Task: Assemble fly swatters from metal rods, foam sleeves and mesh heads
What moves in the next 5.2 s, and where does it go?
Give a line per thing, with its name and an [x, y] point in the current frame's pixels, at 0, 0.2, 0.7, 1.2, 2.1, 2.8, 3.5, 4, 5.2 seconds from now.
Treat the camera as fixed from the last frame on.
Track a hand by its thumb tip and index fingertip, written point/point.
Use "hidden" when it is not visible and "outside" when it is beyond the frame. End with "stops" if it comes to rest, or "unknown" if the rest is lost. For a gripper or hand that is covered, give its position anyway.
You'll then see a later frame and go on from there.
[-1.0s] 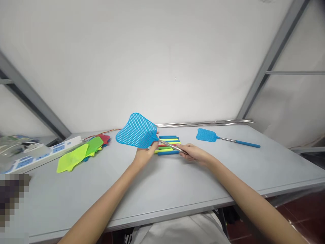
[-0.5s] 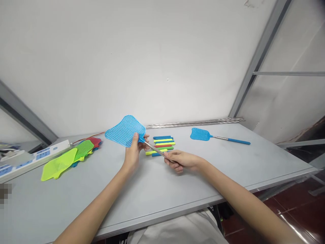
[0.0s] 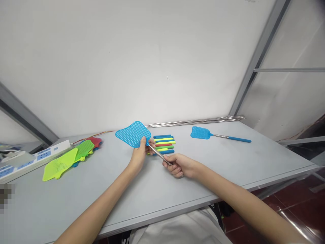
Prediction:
left hand: [147, 137]/[154, 142] [148, 138]/[155, 144] [149, 139]/[159, 144] [147, 140]/[158, 144] [150, 142]/[158, 147] [150, 142]/[158, 145] [148, 141]/[158, 145] [151, 143]/[160, 145] [143, 137]/[153, 141]
right hand: [164, 156]/[167, 166] [166, 157]/[169, 165] [167, 158]/[172, 165] [166, 158]/[171, 165] [166, 156]/[167, 167] [166, 155]/[167, 167] [164, 157]/[160, 163] stops

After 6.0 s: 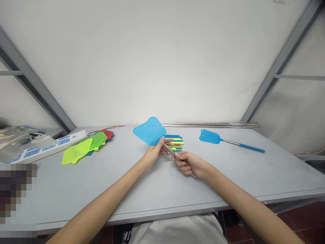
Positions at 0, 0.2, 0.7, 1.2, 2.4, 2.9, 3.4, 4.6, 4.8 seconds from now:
blue mesh swatter head: [151, 131] [151, 132] [153, 132] [152, 128] [134, 127] [120, 125] [114, 128] stops
metal rod: [177, 159] [177, 159] [181, 161] [179, 160] [164, 150] [157, 141] [154, 139] stops
blue foam sleeve: [177, 150] [177, 150] [177, 150] hidden [172, 154] [180, 145] stops
left hand: [165, 138]/[173, 139] [166, 139]/[175, 142] [167, 141]/[177, 145] [174, 147]/[180, 147] [153, 135]/[159, 139] [138, 130]/[150, 133] [133, 130]/[146, 132] stops
right hand: [176, 154]/[174, 160] [177, 155]/[176, 160] [178, 156]/[179, 161] [176, 151]/[173, 158] [177, 147]/[176, 149] [184, 141]/[184, 143] [187, 140]/[184, 141] [186, 143]/[182, 141] [186, 143]/[182, 141]

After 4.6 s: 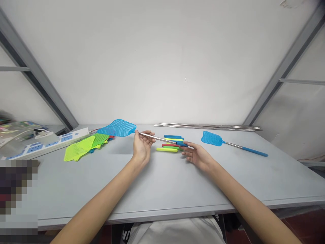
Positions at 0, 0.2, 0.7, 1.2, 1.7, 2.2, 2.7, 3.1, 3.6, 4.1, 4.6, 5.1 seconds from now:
blue mesh swatter head: [118, 128] [117, 128] [119, 119] [114, 118] [112, 120] [120, 121] [122, 121] [122, 120] [123, 120] [122, 121] [123, 118] [125, 113]
blue foam sleeve: [182, 144] [182, 144] [182, 144] [182, 142] [181, 141] [178, 142] [176, 143] [175, 143] [176, 143] [176, 144] [179, 147] [176, 154]
left hand: [137, 131]/[149, 132] [137, 131]/[149, 132] [147, 127]/[152, 129] [146, 127]/[151, 127] [147, 127]/[152, 127] [153, 129]/[157, 131] [154, 130]/[158, 131] [153, 130]/[158, 131] [154, 130]/[158, 131] [153, 130]/[158, 132] [153, 130]/[159, 132] [150, 128]/[156, 131]
right hand: [188, 144]/[184, 142] [189, 144]/[184, 142] [190, 143]/[185, 140] [190, 144]/[186, 140] [189, 144]/[185, 140] [187, 144]/[182, 142] [186, 144]/[180, 143] [185, 145]/[179, 143] [194, 141]/[189, 139] [191, 143]/[189, 139] [186, 145]/[182, 145] [178, 152]/[172, 158]

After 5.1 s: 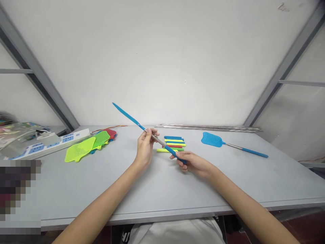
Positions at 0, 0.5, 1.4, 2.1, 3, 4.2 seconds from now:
blue mesh swatter head: [125, 114] [129, 116] [137, 139] [140, 139] [131, 127] [134, 141]
metal rod: [157, 139] [153, 145] [157, 156] [159, 156] [154, 152] [157, 160]
blue foam sleeve: [176, 155] [167, 164] [169, 167] [169, 167] [165, 166] [169, 170]
left hand: [151, 129]/[156, 132] [145, 127]/[149, 132] [153, 143]/[152, 150] [156, 144]/[156, 151] [151, 131]/[149, 136] [151, 143]/[150, 148]
right hand: [178, 153]/[172, 158] [169, 161]/[165, 169] [168, 162]/[169, 172] [170, 164]/[172, 172] [165, 163]/[169, 173] [166, 164]/[172, 176]

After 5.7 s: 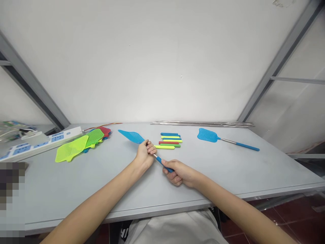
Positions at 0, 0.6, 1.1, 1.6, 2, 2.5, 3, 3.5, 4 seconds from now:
blue mesh swatter head: [133, 137] [134, 137] [134, 137] [137, 128] [145, 120] [155, 115] [155, 116] [158, 116] [158, 116]
metal rod: [154, 155] [155, 155] [155, 155] [156, 152] [157, 149] [161, 146] stops
blue foam sleeve: [166, 165] [166, 166] [166, 166] [168, 169] [166, 173] stops
left hand: [150, 140]/[147, 144] [151, 141]/[148, 144] [151, 141]/[148, 144] [153, 135]/[152, 139] [160, 133]/[164, 138] [167, 136]/[172, 144] [168, 139]/[173, 146] stops
right hand: [163, 160]/[167, 172] [163, 160]/[166, 173] [162, 161]/[165, 173] [163, 160]/[163, 175] [159, 168]/[159, 178] [160, 164]/[155, 176] stops

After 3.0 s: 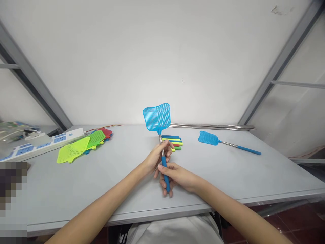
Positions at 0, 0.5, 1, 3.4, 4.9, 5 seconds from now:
blue mesh swatter head: [157, 118] [159, 118] [159, 119] [215, 135] [212, 138] [212, 138]
metal rod: [162, 149] [162, 148] [163, 149] [234, 145] stops
blue foam sleeve: [166, 175] [165, 175] [165, 175] [253, 153] [256, 155] [256, 155]
left hand: [169, 141]/[174, 149] [169, 142]/[174, 149] [169, 143]/[173, 150] [189, 173]/[192, 177] [141, 136]/[141, 139] [146, 139]/[147, 140]
right hand: [161, 165]/[155, 177] [161, 167]/[156, 178] [161, 167]/[155, 177] [255, 147]/[254, 152] [254, 131]/[249, 133] [226, 126]/[223, 130]

